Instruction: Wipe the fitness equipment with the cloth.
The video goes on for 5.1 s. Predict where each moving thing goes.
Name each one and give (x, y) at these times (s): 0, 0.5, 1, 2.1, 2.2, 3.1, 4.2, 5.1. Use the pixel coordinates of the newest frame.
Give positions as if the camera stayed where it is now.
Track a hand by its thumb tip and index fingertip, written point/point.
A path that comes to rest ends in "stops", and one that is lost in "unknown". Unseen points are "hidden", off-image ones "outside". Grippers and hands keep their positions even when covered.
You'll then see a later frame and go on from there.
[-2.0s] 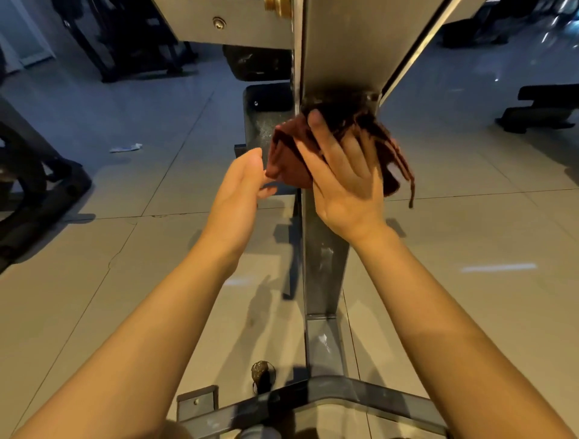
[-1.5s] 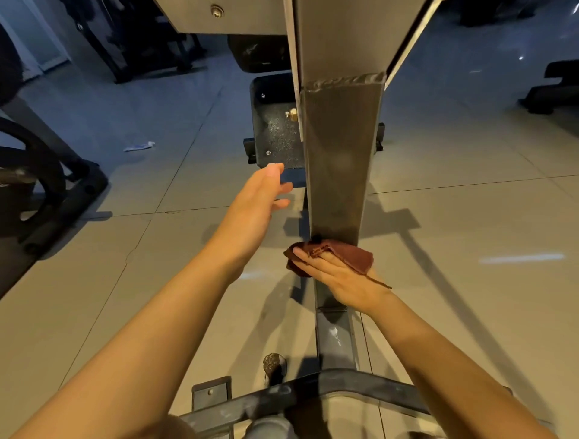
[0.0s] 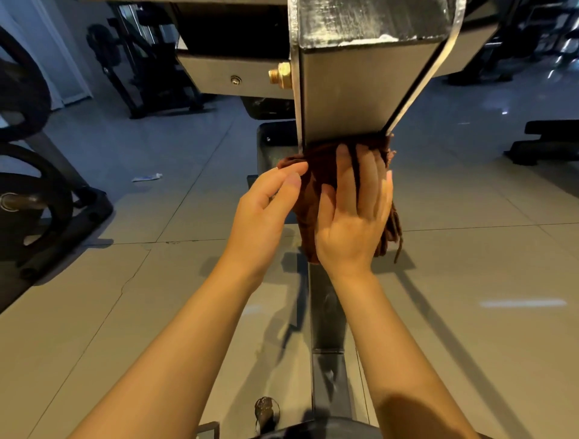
reddish-brown cloth: (337, 195) (341, 262) (343, 252) (342, 277) (333, 304) (329, 313) (319, 342) (313, 345)
left hand: (294, 174)/(308, 162) (309, 202)/(318, 197) (297, 256)/(309, 243) (295, 279)/(311, 264) (294, 279)/(311, 265) (280, 266)/(310, 274) (264, 316)/(286, 314) (256, 320)/(277, 319)
right hand: (331, 179)/(349, 146) (339, 257)/(366, 226) (342, 245)/(371, 213) (338, 276)/(367, 265) (340, 299)/(364, 288) (312, 313)/(328, 301) (342, 329)/(353, 340) (313, 344)/(332, 340)

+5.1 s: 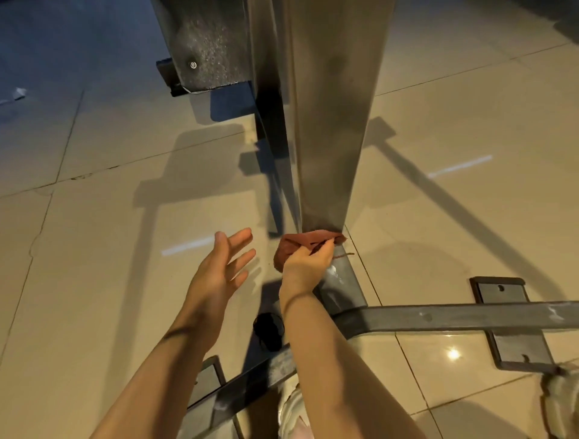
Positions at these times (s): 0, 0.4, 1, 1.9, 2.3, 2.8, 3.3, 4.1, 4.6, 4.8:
reddish-brown cloth: (306, 246) (310, 249) (368, 344) (345, 299) (335, 288) (414, 321) (431, 320) (512, 317) (485, 317) (520, 318)
left hand: (224, 233)/(255, 225) (289, 285)/(270, 241) (352, 307)/(347, 311) (313, 351)/(305, 336) (306, 355)/(302, 342) (303, 356)/(298, 340) (307, 357)/(298, 340) (316, 365)/(299, 334) (366, 340)/(355, 307) (388, 341)/(367, 304)
right hand: (307, 244)/(327, 235) (323, 243)/(321, 226) (384, 282)/(388, 269) (336, 307)/(335, 297) (328, 300)/(327, 274) (414, 330)/(418, 305) (425, 324)/(428, 298) (491, 305)/(517, 299) (498, 296)/(497, 298) (547, 296)/(555, 284)

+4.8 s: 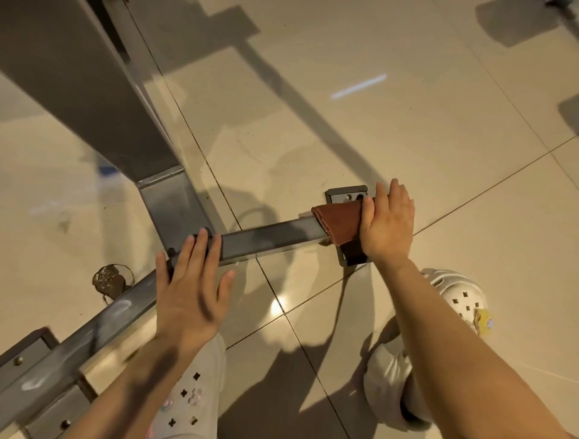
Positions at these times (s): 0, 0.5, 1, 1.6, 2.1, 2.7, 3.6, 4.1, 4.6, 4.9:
reddish-brown cloth: (356, 220) (284, 234) (357, 220) (291, 233) (307, 227) (343, 222) (358, 223) (365, 222) (204, 250) (254, 242)
left hand: (229, 267)/(211, 233) (223, 264)/(209, 236) (218, 268)/(208, 237) (205, 262)/(193, 229) (206, 264)/(196, 234) (171, 280)/(160, 258) (169, 280)/(156, 257) (180, 279)/(158, 258) (149, 286)/(138, 257) (75, 345)/(71, 317)
right hand: (373, 197)/(384, 186) (293, 224)/(302, 214) (361, 206)/(363, 206) (275, 229)/(289, 224) (285, 222)/(297, 225) (328, 236)/(321, 208) (347, 232)/(341, 199) (363, 239)/(349, 197) (200, 280)/(178, 246) (222, 241)/(236, 212)

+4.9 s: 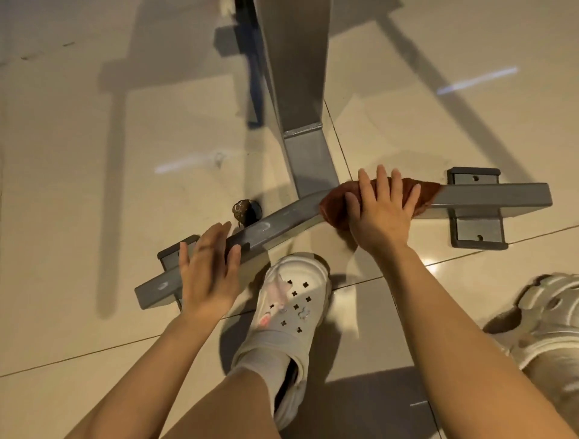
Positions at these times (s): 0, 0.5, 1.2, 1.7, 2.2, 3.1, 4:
reddish-brown cloth: (375, 199) (241, 240) (244, 238) (274, 224) (173, 279) (308, 207) (361, 197)
left hand: (233, 244)/(228, 226) (176, 267)/(170, 244) (114, 285)/(124, 275) (96, 291)/(124, 278) (82, 291)/(114, 281) (112, 290)/(122, 276) (112, 290)/(135, 277)
right hand: (349, 191)/(362, 170) (206, 244)/(221, 211) (206, 242)/(217, 209) (246, 222)/(260, 190) (141, 306)/(128, 272) (290, 232)/(283, 189) (337, 190)/(367, 175)

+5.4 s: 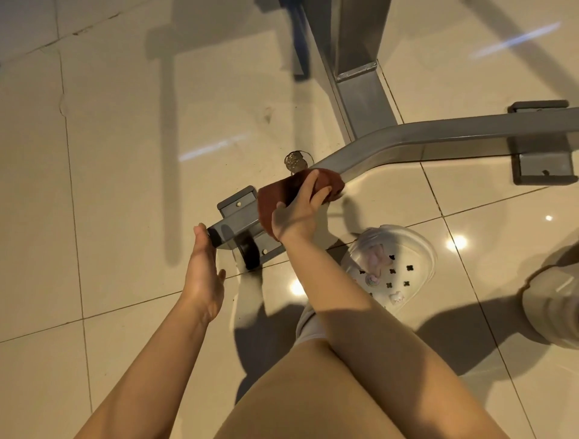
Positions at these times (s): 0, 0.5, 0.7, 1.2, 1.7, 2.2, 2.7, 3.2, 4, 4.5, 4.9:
reddish-brown cloth: (294, 195) (306, 179) (318, 176) (279, 202) (329, 170) (374, 142) (371, 130) (359, 105) (382, 75) hidden hidden
left hand: (198, 224)/(205, 222) (199, 226)/(207, 220) (196, 225)/(201, 215) (184, 223)/(199, 212) (205, 220)/(202, 216) (292, 184)/(274, 164) (324, 177)/(307, 155) (330, 152)/(315, 134) (368, 63)/(369, 58) unknown
right hand: (286, 202)/(319, 174) (293, 203)/(298, 179) (297, 181)/(310, 172) (244, 228)/(252, 207) (310, 194)/(313, 172) (348, 139)/(354, 122) (358, 142)/(348, 129) (346, 117)/(335, 88) (382, 80)/(364, 68) unknown

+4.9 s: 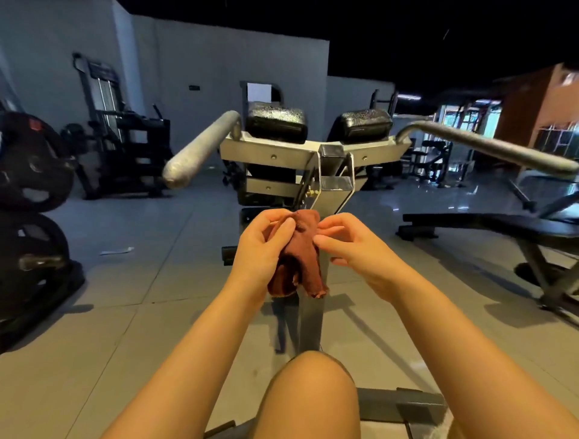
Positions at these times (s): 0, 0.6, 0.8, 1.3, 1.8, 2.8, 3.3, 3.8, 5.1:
reddish-brown cloth: (297, 253) (345, 218) (340, 196) (355, 201) (309, 212) (297, 187) (294, 194) (277, 201) (267, 150)
left hand: (292, 221)/(296, 213) (318, 207)/(321, 198) (317, 196)/(319, 186) (323, 197)/(324, 186) (305, 176)/(304, 167) (276, 161)/(284, 157) (277, 169)/(274, 173) (277, 166)/(276, 167) (281, 152)/(277, 140)
right hand: (312, 236)/(313, 227) (353, 195)/(345, 184) (341, 180)/(336, 174) (357, 193)/(355, 183) (304, 181)/(298, 173) (294, 160)/(290, 159) (295, 164)/(292, 167) (288, 177)/(290, 177) (310, 146)/(309, 147)

